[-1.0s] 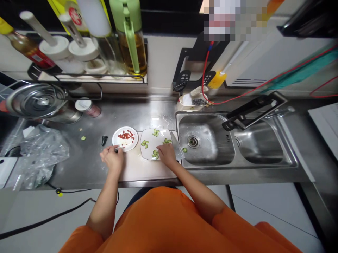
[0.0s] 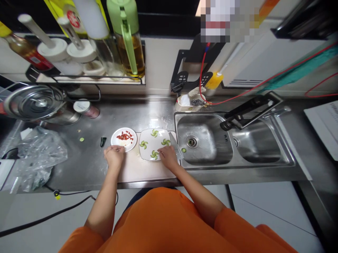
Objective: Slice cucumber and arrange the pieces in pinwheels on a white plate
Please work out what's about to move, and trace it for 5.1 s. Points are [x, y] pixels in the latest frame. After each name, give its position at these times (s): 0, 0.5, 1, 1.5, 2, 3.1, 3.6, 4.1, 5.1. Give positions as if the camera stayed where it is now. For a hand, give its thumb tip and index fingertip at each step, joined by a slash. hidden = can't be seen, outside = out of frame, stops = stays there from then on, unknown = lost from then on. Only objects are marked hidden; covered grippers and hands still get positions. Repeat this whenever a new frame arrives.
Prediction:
left hand: [122, 148]/[121, 148] [153, 133]/[153, 135] [154, 134]/[154, 135] [154, 134]/[154, 134] [154, 133]/[154, 132] [120, 146]/[119, 144] [121, 141]/[120, 140] [130, 143]/[130, 143] [164, 144]/[166, 144]
right hand: [161, 152]/[158, 151] [161, 138]/[158, 136] [160, 137]/[156, 133] [160, 137]/[155, 134] [160, 136]/[155, 133] [159, 151]/[156, 150] [160, 153]/[156, 153] [165, 153]/[162, 151] [168, 144]/[167, 144]

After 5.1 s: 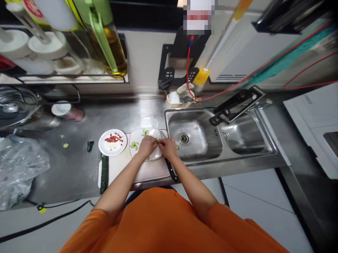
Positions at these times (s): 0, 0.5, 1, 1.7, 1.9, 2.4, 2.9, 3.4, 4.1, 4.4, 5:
left hand: [156, 143]/[157, 143] [155, 142]/[157, 141] [156, 142]/[157, 142] [156, 142]/[157, 142] [156, 142]/[157, 142] [156, 143]/[158, 141] [121, 146]/[121, 145] [110, 141]/[108, 141] [142, 152]/[143, 153] [144, 153]/[146, 154] [146, 154]/[147, 155]
right hand: [159, 143]/[159, 143] [159, 142]/[159, 143] [159, 143]/[159, 143] [159, 143]/[159, 143] [160, 142]/[159, 143] [160, 142]/[160, 144] [158, 150]/[157, 151] [153, 153]/[153, 154] [149, 151]/[149, 151] [149, 152]/[149, 153] [149, 153]/[149, 155]

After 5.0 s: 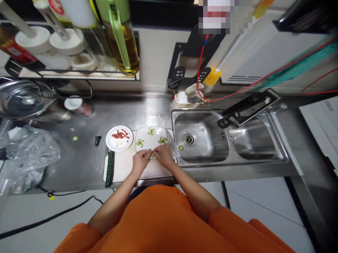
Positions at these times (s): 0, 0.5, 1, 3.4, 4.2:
left hand: [151, 152]/[151, 153] [150, 155]/[150, 154] [150, 155]/[151, 154] [142, 155]/[140, 150] [140, 155]/[138, 150]
right hand: [154, 151]/[154, 153] [153, 152]/[153, 154] [153, 151]/[153, 153] [169, 158]/[164, 154] [167, 155]/[166, 149]

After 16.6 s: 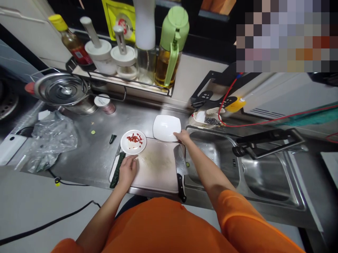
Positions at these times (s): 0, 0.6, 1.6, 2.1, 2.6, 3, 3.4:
long dark green cucumber: [118, 170] [133, 170] [155, 169] [157, 167] stops
black-handled kitchen knife: [180, 171] [180, 162] [171, 164] [170, 162] [171, 169] stops
left hand: [134, 161]/[137, 156] [135, 170]/[136, 163] [158, 167]/[162, 162] [160, 169]/[163, 163] stops

